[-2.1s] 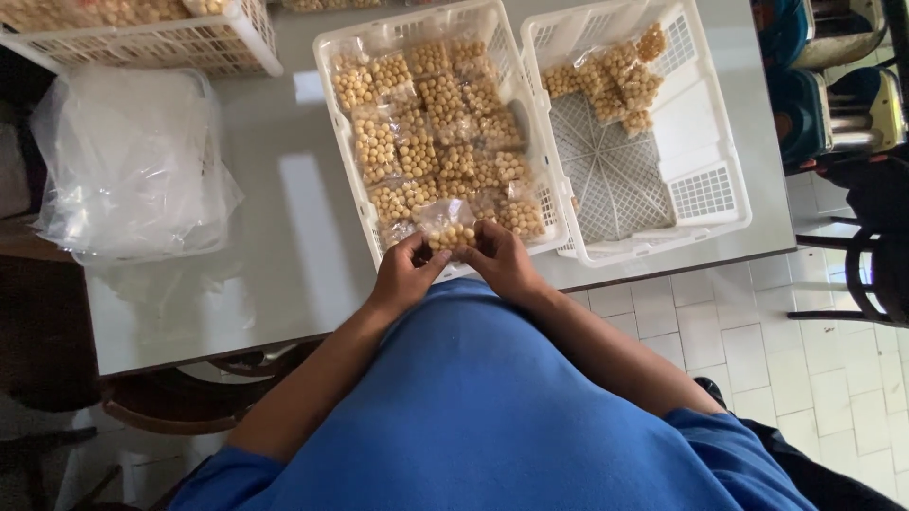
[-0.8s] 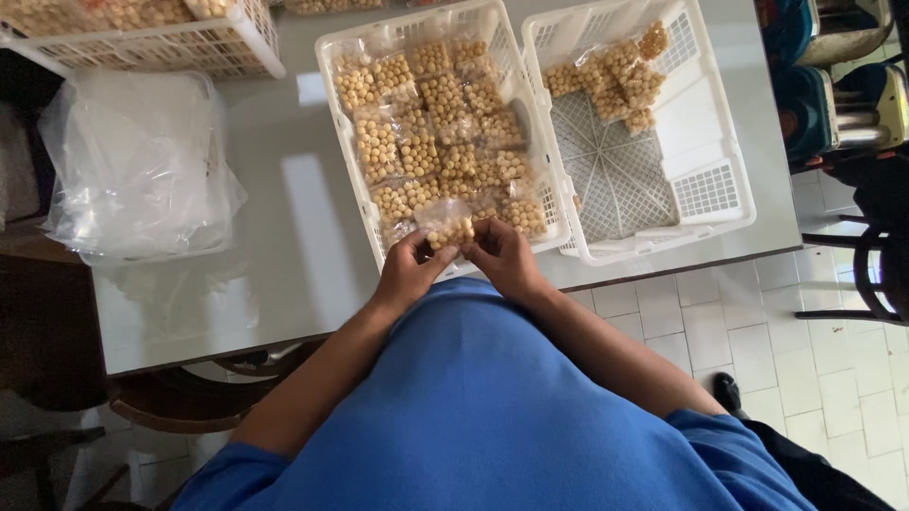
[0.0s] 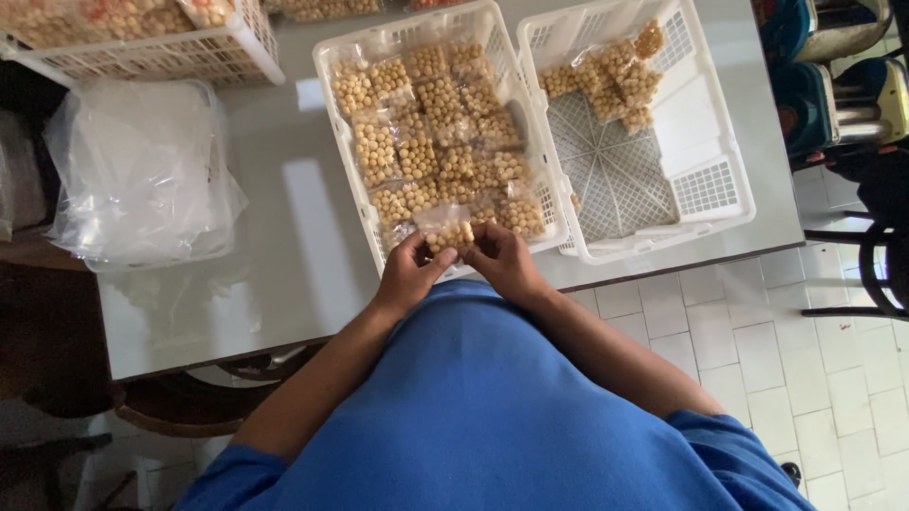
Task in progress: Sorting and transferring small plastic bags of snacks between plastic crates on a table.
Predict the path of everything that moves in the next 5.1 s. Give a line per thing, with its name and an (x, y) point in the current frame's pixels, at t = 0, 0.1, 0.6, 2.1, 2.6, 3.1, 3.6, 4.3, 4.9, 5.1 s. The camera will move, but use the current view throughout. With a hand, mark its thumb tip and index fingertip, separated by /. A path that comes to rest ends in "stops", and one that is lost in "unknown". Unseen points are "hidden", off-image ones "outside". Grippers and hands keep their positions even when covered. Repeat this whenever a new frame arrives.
small clear bag of round snacks: (447, 231) (444, 229) (412, 240) (406, 248) stops
small clear bag of round snacks: (575, 203) (575, 203) (575, 203) (579, 182) (500, 199) (453, 225) (444, 215) (457, 222) (454, 214) (453, 209)
left hand: (457, 251)/(446, 243) (453, 244)/(445, 243) (416, 254)/(390, 209) (423, 266)/(420, 254) (456, 250)/(444, 226) (439, 235)/(445, 229) (445, 230)/(440, 235) (453, 237)/(444, 237) (442, 229)/(436, 228) (444, 225)/(435, 227)
right hand: (447, 251)/(456, 242) (444, 255)/(453, 244) (484, 231)/(481, 220) (579, 190)/(572, 191) (502, 219)/(497, 223) (458, 242)/(466, 232) (462, 230)/(470, 219) (452, 231)/(469, 242) (467, 230)/(474, 224) (470, 230)/(476, 219)

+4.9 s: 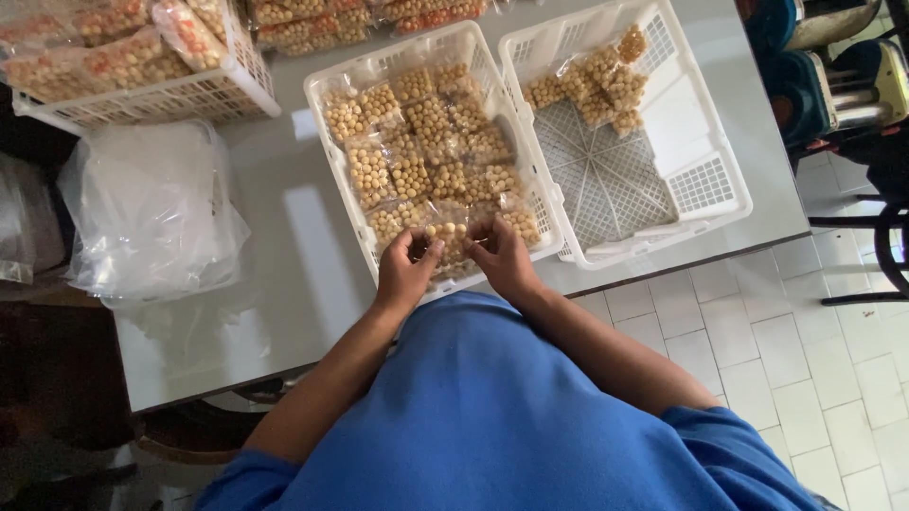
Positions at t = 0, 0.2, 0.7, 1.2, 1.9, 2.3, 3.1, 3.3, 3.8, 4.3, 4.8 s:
small clear bag of round snacks: (625, 88) (625, 88) (625, 88) (625, 88) (625, 88) (625, 88) (619, 88) (629, 100) (642, 153) (501, 203) (442, 221)
left hand: (438, 243)/(432, 242) (439, 238)/(431, 241) (437, 234)/(430, 233) (441, 228)/(433, 224) (486, 269)/(475, 241) (494, 261)/(484, 227) (496, 253)/(489, 225) (494, 254)/(486, 226) (488, 256)/(485, 225) (494, 259)/(483, 231) (435, 223)/(430, 208)
right hand: (463, 241)/(469, 235) (466, 242)/(471, 231) (467, 246)/(461, 236) (474, 235)/(468, 222) (537, 199)/(533, 186) (582, 174)/(582, 167) (604, 125)/(609, 104) (612, 122)/(623, 102) (664, 148)/(649, 147) (504, 206)/(511, 197) (456, 234)/(456, 220)

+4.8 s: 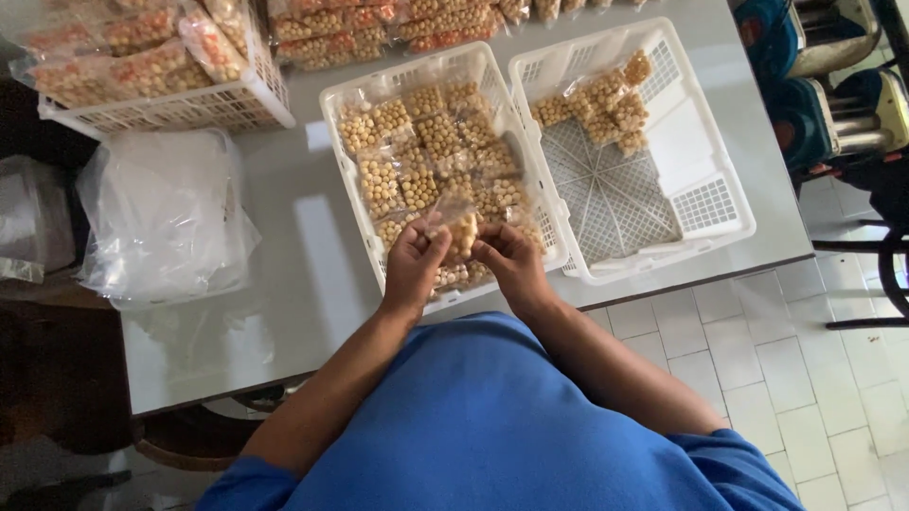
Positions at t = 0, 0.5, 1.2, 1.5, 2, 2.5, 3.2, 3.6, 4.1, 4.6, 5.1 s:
small clear bag of round snacks: (456, 229) (448, 234) (450, 236) (453, 239) (461, 244) (486, 257) (501, 243) hidden hidden hidden hidden
small clear bag of round snacks: (628, 112) (628, 112) (628, 112) (628, 112) (628, 112) (628, 112) (628, 112) (628, 112) (617, 111) (598, 143) (462, 236)
left hand: (451, 230)/(445, 216) (452, 248)/(443, 247) (453, 261)/(443, 254) (452, 264)/(447, 252) (461, 264)/(452, 251) (469, 276)/(467, 252) (515, 259)/(524, 226) (508, 253)/(519, 222) (504, 253)/(497, 214) (501, 253)/(491, 229) (479, 245)/(469, 251)
right hand: (469, 242)/(470, 229) (451, 248)/(458, 245) (457, 249)/(469, 246) (453, 253)/(470, 253) (455, 259)/(465, 254) (503, 255)/(514, 243) (585, 186)/(580, 179) (606, 144)/(602, 129) (600, 132)/(602, 121) (607, 154)/(599, 140) (478, 255)/(484, 250)

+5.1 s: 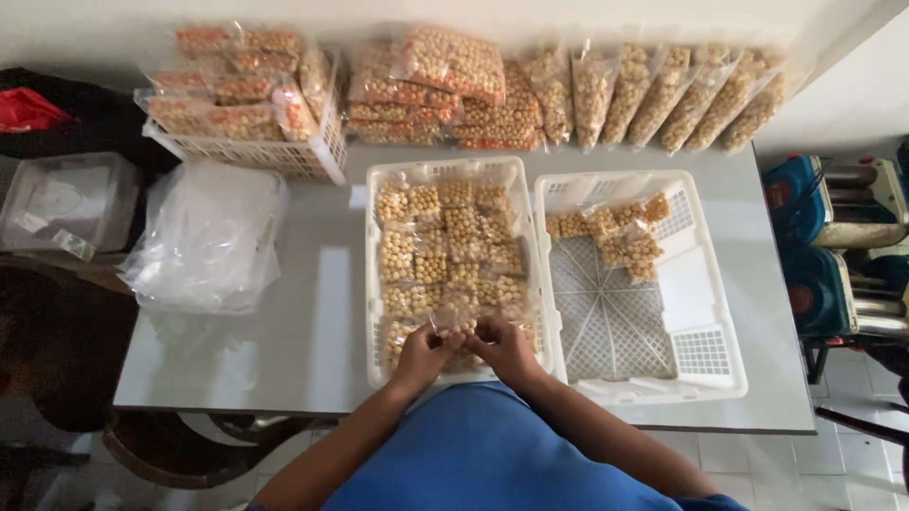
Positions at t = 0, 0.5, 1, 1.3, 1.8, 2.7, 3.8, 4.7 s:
small clear bag of round snacks: (453, 319) (429, 330) (447, 331) (450, 325) (452, 318) (450, 321) (450, 315) (449, 309)
left hand: (466, 332)/(457, 335) (434, 338)/(433, 344) (452, 347)/(448, 339) (458, 346)/(454, 343) (447, 337)/(444, 340) (445, 343)/(441, 350) (433, 331)/(437, 339) (437, 333)/(430, 301)
right hand: (465, 341)/(472, 336) (438, 346)/(447, 340) (457, 344)/(467, 338) (455, 340)/(466, 332) (457, 342)/(467, 339) (450, 340)/(463, 341) (459, 338)/(463, 341) (447, 332)/(459, 316)

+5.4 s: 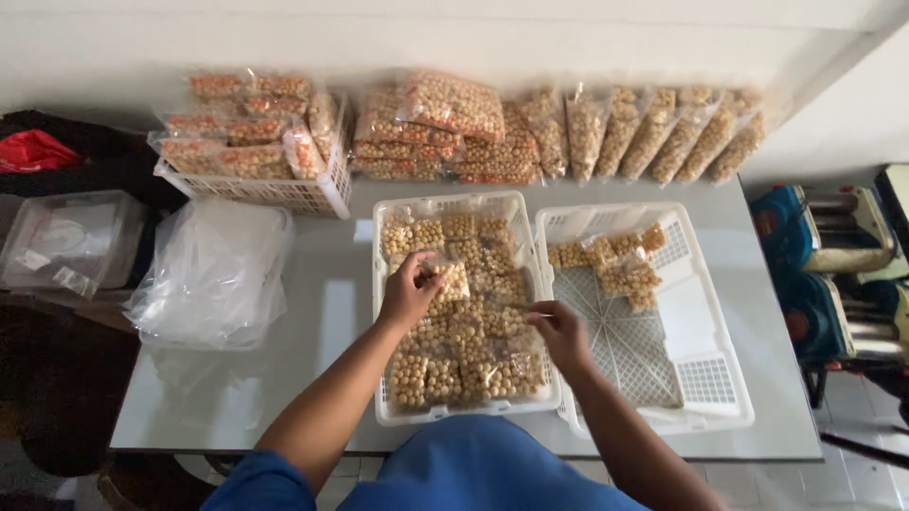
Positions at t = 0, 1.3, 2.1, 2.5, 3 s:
small clear bag of round snacks: (601, 253) (603, 254) (459, 317) (435, 309) (437, 328)
left hand: (444, 278)/(433, 257) (470, 331)/(467, 299) (471, 322)/(452, 339) (444, 326)/(436, 334) (422, 348)/(422, 336)
right hand: (530, 315)/(530, 302) (590, 260)/(601, 250) (469, 322)/(480, 324) (451, 324)/(463, 314) (437, 329)/(439, 333)

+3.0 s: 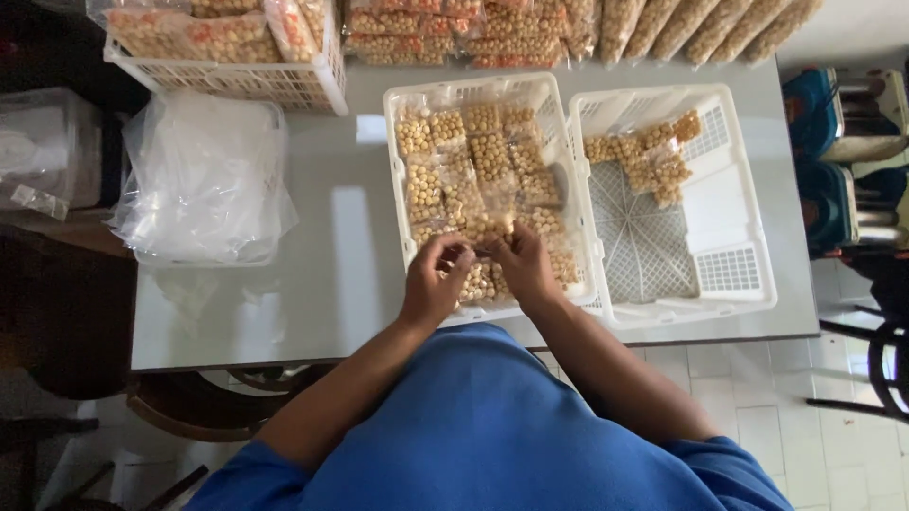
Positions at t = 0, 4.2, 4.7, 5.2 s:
small clear bag of round snacks: (486, 231) (498, 155) stops
left hand: (469, 253)/(466, 241) (533, 146)/(500, 131) stops

